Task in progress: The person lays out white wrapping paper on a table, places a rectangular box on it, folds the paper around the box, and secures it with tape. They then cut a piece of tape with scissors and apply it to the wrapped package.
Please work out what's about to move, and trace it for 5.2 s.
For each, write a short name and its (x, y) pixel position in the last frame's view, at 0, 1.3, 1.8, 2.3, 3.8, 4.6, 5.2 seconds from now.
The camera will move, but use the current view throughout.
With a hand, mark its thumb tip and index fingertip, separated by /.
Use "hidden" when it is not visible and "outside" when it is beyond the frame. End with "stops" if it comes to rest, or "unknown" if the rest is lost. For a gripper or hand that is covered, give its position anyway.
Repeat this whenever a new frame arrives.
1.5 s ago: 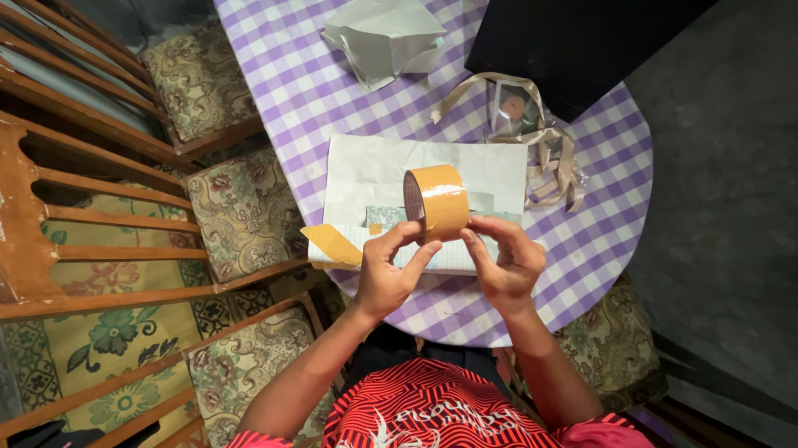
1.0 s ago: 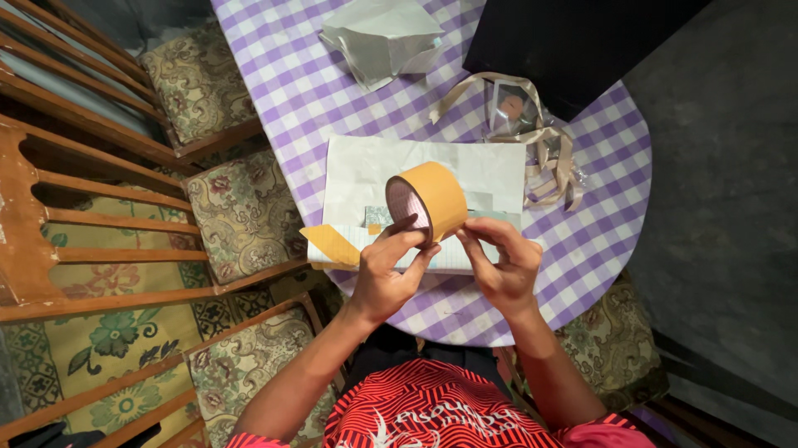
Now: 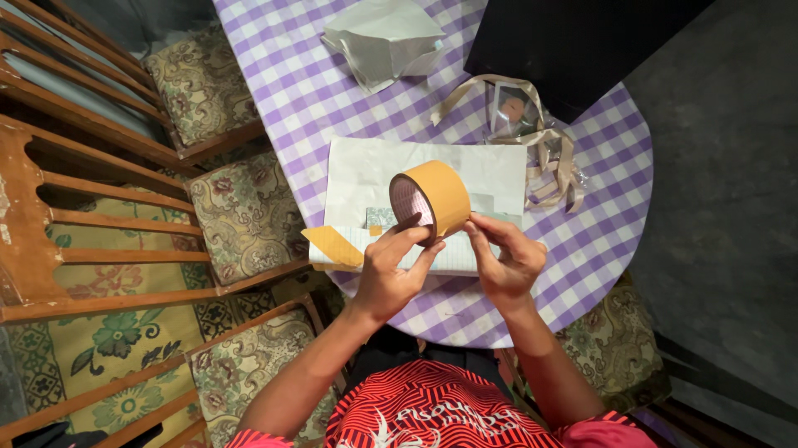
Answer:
roll of brown packing tape: (430, 202) (435, 196) (446, 200) (457, 207) (459, 214) (443, 211) (445, 215)
left hand: (440, 245)/(433, 234) (438, 239)/(430, 218) (445, 237)/(438, 217) (449, 242)/(448, 221) (447, 236)/(449, 216) (445, 236)/(445, 215) (439, 232)/(441, 208)
right hand: (471, 223)/(478, 210) (466, 219)/(472, 211) (469, 220)/(474, 219) (475, 227)/(481, 226) (466, 228)/(475, 226) (458, 223)/(460, 212) (458, 238)/(457, 231)

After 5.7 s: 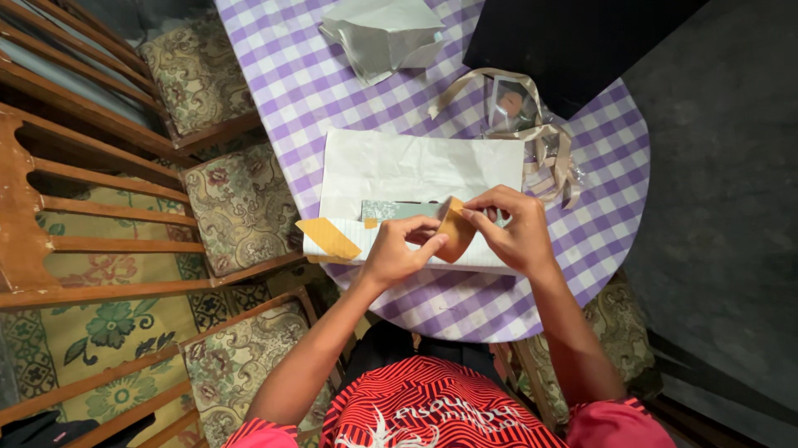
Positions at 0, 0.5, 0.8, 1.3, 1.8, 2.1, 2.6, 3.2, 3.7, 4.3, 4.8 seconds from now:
roll of brown packing tape: (454, 229) (447, 224) (449, 236) (426, 257) (443, 201) (455, 209) (458, 189) (444, 185) (450, 189) (456, 197) (460, 210)
pink-handled scissors: hidden hidden hidden hidden hidden hidden (497, 155) (512, 139) (528, 122) (523, 173) (535, 203)
left hand: (445, 237)/(446, 228) (437, 227)/(437, 218) (436, 230)/(437, 210) (430, 242)/(439, 231) (443, 216)/(448, 209) (454, 203)/(459, 195) (453, 194)/(458, 187) (446, 193)/(447, 186) (451, 190)/(454, 180) (461, 174)/(464, 171) (461, 176)/(461, 174)
right hand: (468, 213)/(469, 204) (465, 219)/(461, 210) (467, 220)/(462, 209) (447, 246)/(438, 232) (531, 149)/(535, 144) (515, 163)/(516, 160) (501, 173)/(491, 181) (517, 155)/(504, 159) (530, 134)/(530, 128) (533, 181)/(514, 171) (529, 212)/(522, 200)

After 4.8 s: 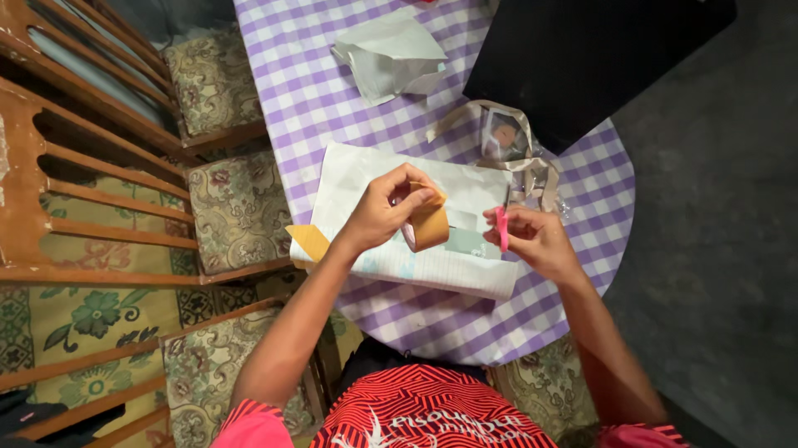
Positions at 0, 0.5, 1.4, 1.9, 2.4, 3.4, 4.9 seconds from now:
roll of brown packing tape: (425, 227) (427, 245) (423, 261) (423, 266) (422, 265) (426, 268) (432, 272)
pink-handled scissors: (503, 227) (488, 238) (470, 243) (472, 245) (472, 244) (466, 246) (469, 266)
left hand: (429, 194)/(430, 192) (434, 206)/(435, 203) (438, 207)/(441, 205) (437, 206)/(441, 206) (440, 206)/(442, 207) (447, 212)/(450, 212) (438, 204)/(443, 204)
right hand: (496, 235)/(490, 223) (502, 268)/(505, 229) (494, 268)/(503, 243) (496, 266)/(512, 248) (500, 260)/(511, 251) (491, 263)/(508, 250) (492, 286)/(478, 258)

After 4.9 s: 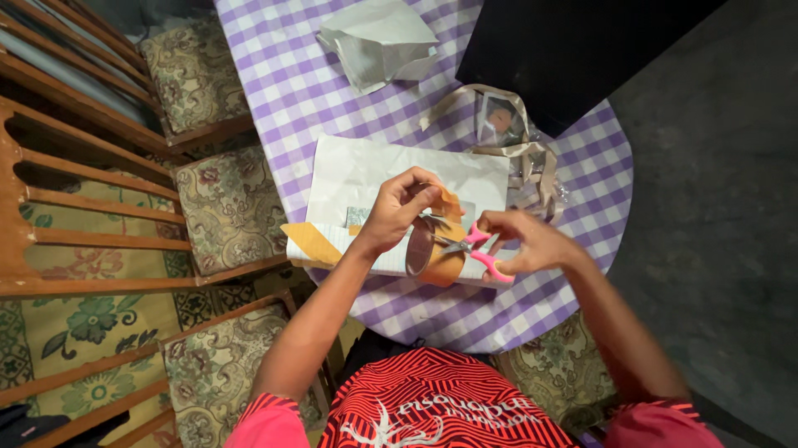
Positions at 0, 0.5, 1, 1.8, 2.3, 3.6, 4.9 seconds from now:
roll of brown packing tape: (435, 256) (443, 225) (461, 166) (447, 168) stops
pink-handled scissors: (470, 250) (476, 238) (453, 176) (449, 191) (447, 195) (435, 179) (431, 223)
small piece of brown tape: (448, 204) (438, 188) (398, 192) (405, 189) (409, 190) (418, 204) (427, 196)
left hand: (437, 189)/(442, 189) (425, 179)/(431, 176) (387, 188)/(391, 181) (387, 182)/(395, 180) (395, 192)/(402, 185) (412, 205)/(420, 195) (425, 209)/(427, 188)
right hand: (494, 269)/(480, 242) (449, 245)/(473, 229) (466, 188)/(471, 165) (437, 198)/(442, 181) (421, 199)/(445, 184) (430, 198)/(442, 178) (428, 232)/(442, 229)

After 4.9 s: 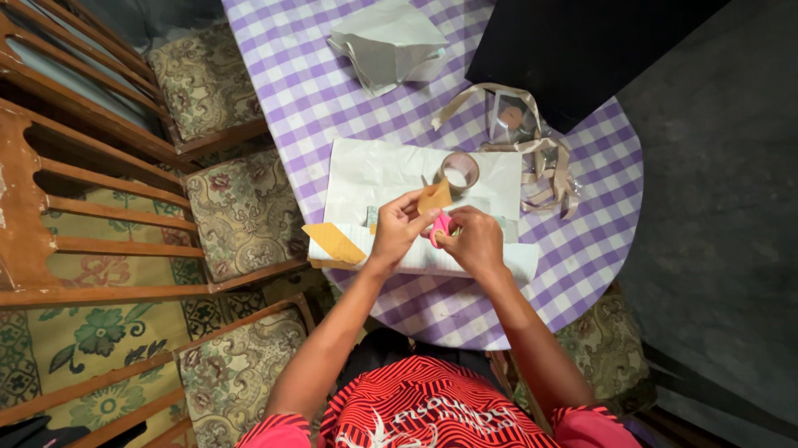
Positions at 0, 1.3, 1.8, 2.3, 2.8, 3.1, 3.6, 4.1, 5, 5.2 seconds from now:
pink-handled scissors: (440, 224) (469, 231) (480, 191) (481, 202) (447, 248) (446, 242) (444, 243) stops
small piece of brown tape: (435, 197) (418, 190) (436, 201) (429, 192) (432, 192) (433, 197) stops
left hand: (434, 210)/(435, 188) (409, 194)/(413, 184) (428, 206)/(431, 193) (423, 199)/(424, 185) (434, 208)/(428, 184) (433, 214)/(431, 188) (433, 214)/(430, 190) (434, 212)/(431, 194) (426, 205)/(427, 196) (425, 203)/(426, 199)
right hand: (437, 233)/(451, 230) (440, 237)/(453, 219) (446, 203)/(462, 189) (452, 213)/(468, 195) (428, 265)/(437, 245) (427, 261)/(434, 245) (424, 259)/(432, 250) stops

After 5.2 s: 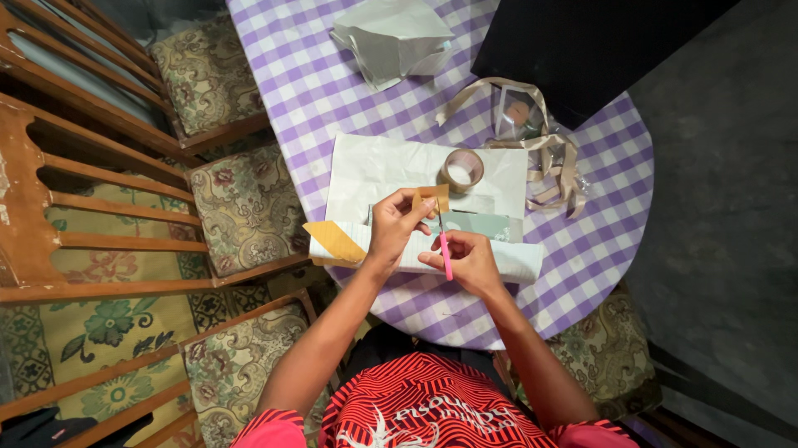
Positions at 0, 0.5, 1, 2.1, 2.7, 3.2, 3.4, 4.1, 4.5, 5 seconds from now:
pink-handled scissors: (444, 244) (444, 241) (444, 243) (447, 242) (446, 241) (450, 243) (452, 241) (457, 243) (469, 246) (474, 211)
small piece of brown tape: (433, 198) (434, 197) (433, 198) (432, 196) (428, 194) (426, 194) (422, 195) (417, 193) (407, 194) (422, 200)
left hand: (429, 201)/(431, 197) (431, 201)/(434, 192) (432, 202)/(434, 194) (436, 198)/(438, 195) (435, 197)/(438, 196) (433, 193)/(437, 194) (432, 191)/(434, 195) (425, 194)/(415, 195) (418, 191)/(408, 189) (426, 199)/(424, 202)
right hand: (421, 257)/(433, 254) (422, 254)/(432, 254) (421, 256)/(433, 253) (423, 255)/(437, 254) (423, 251)/(436, 254) (428, 253)/(438, 254) (429, 252)/(440, 254) (437, 255)/(448, 256) (445, 244)/(453, 242) (438, 214)/(459, 201)

